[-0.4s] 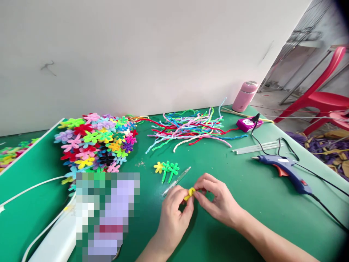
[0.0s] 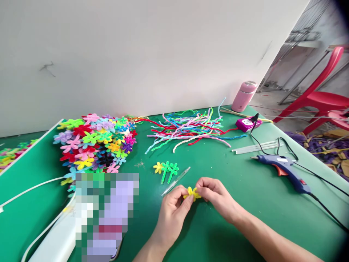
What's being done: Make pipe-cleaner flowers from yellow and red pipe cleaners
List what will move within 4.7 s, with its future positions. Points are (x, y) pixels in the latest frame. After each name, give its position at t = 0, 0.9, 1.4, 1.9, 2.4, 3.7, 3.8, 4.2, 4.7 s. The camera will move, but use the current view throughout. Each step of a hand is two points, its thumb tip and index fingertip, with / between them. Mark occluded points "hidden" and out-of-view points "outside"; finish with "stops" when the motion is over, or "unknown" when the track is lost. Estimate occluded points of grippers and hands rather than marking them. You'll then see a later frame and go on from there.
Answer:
yellow pipe-cleaner flower: (193, 194) (192, 198) (192, 200) (193, 196) (193, 196) (196, 198) (198, 198) (201, 201) (202, 201)
left hand: (194, 195)/(191, 206) (190, 190)/(191, 202) (190, 191)/(190, 202) (188, 191)/(191, 199) (191, 191)/(192, 200) (192, 205)/(201, 206) (192, 205)/(201, 206) (192, 209)/(200, 206) (195, 207)/(202, 207)
right hand: (195, 188)/(201, 196) (195, 196)/(193, 199) (194, 197)/(192, 199) (194, 191)/(194, 194) (196, 191)/(191, 190) (199, 197)/(198, 196) (199, 198)/(198, 197) (199, 202)/(197, 197) (201, 202)/(198, 197)

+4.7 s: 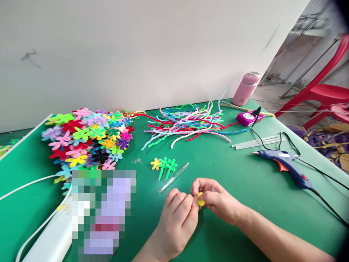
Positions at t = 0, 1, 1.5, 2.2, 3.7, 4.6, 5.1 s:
yellow pipe-cleaner flower: (200, 199) (189, 189) (189, 193) (185, 189) (188, 192) (190, 198) (194, 197)
left hand: (193, 205)/(200, 205) (189, 190)/(189, 195) (190, 190)/(189, 200) (186, 193)/(188, 200) (192, 192)/(188, 200) (194, 198)/(192, 205) (192, 200)/(191, 212)
right hand: (199, 201)/(196, 196) (195, 188)/(192, 188) (194, 193)/(193, 196) (189, 191)/(189, 192) (190, 187)/(191, 194) (195, 199)/(195, 203) (200, 198)/(201, 204)

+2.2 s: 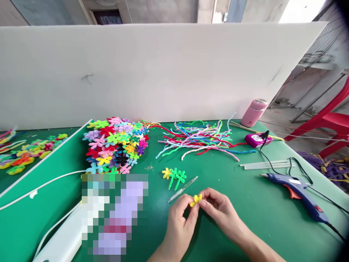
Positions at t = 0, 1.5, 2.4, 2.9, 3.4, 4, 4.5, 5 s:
yellow pipe-cleaner flower: (196, 199) (199, 203) (200, 208) (204, 209) (201, 208) (201, 210) (198, 201) (202, 205)
left hand: (197, 203)/(198, 211) (203, 203)/(198, 210) (205, 209)/(202, 216) (202, 212)/(201, 223) (204, 211)/(202, 222) (207, 212)/(199, 221) (202, 201)/(198, 210) (201, 201)/(201, 212)
right hand: (201, 201)/(199, 203) (202, 197)/(201, 205) (206, 210)/(205, 214) (210, 211)/(211, 217) (208, 207)/(208, 212) (205, 207)/(212, 218) (203, 194)/(206, 207) (204, 195)/(206, 206)

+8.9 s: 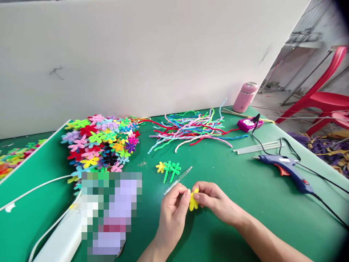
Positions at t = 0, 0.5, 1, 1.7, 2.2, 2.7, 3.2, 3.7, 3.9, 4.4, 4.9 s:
yellow pipe-cleaner flower: (193, 199) (194, 190) (201, 218) (193, 188) (196, 195) (197, 196) (199, 196) (198, 193) (196, 191) (197, 200) (193, 192)
left hand: (189, 192)/(189, 203) (194, 191)/(194, 197) (199, 209)/(197, 217) (197, 188)/(194, 201) (199, 196)/(198, 209) (196, 195)/(198, 200) (198, 196)/(199, 204) (196, 192)/(200, 201) (196, 192)/(198, 200) (200, 197)/(199, 207) (194, 190)/(199, 201)
right hand: (193, 194)/(196, 201) (198, 188)/(195, 191) (203, 208)/(199, 207) (200, 188)/(201, 193) (200, 192)/(205, 199) (200, 193)/(203, 200) (200, 192)/(204, 200) (202, 187)/(201, 195) (203, 183)/(200, 192) (200, 191)/(204, 200) (199, 192)/(198, 195)

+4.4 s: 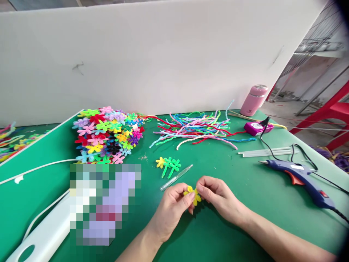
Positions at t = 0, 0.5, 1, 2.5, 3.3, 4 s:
yellow pipe-cleaner flower: (193, 195) (190, 186) (193, 187) (196, 189) (194, 189) (193, 189)
left hand: (196, 193)/(194, 204) (191, 185)/(195, 197) (194, 189)/(196, 195) (193, 186)/(201, 197) (194, 188)/(198, 196) (187, 197)/(201, 189)
right hand: (197, 186)/(201, 197) (196, 186)/(195, 191) (199, 182)/(201, 192) (201, 182)/(202, 191) (199, 185)/(200, 191) (198, 190)/(198, 193)

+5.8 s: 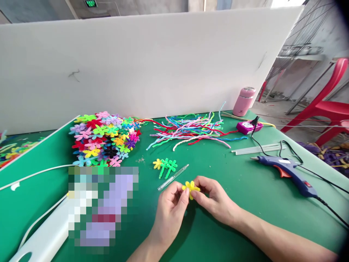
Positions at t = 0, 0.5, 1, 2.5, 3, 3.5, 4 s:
left hand: (189, 188)/(186, 201) (188, 186)/(185, 198) (189, 185)/(189, 198) (183, 181)/(187, 192) (183, 182)/(185, 191) (187, 184)/(189, 193) (191, 192)/(189, 204)
right hand: (192, 192)/(197, 197) (192, 188)/(195, 195) (193, 184)/(196, 197) (193, 183)/(195, 191) (197, 182)/(191, 179) (193, 183)/(193, 190) (191, 187)/(193, 194)

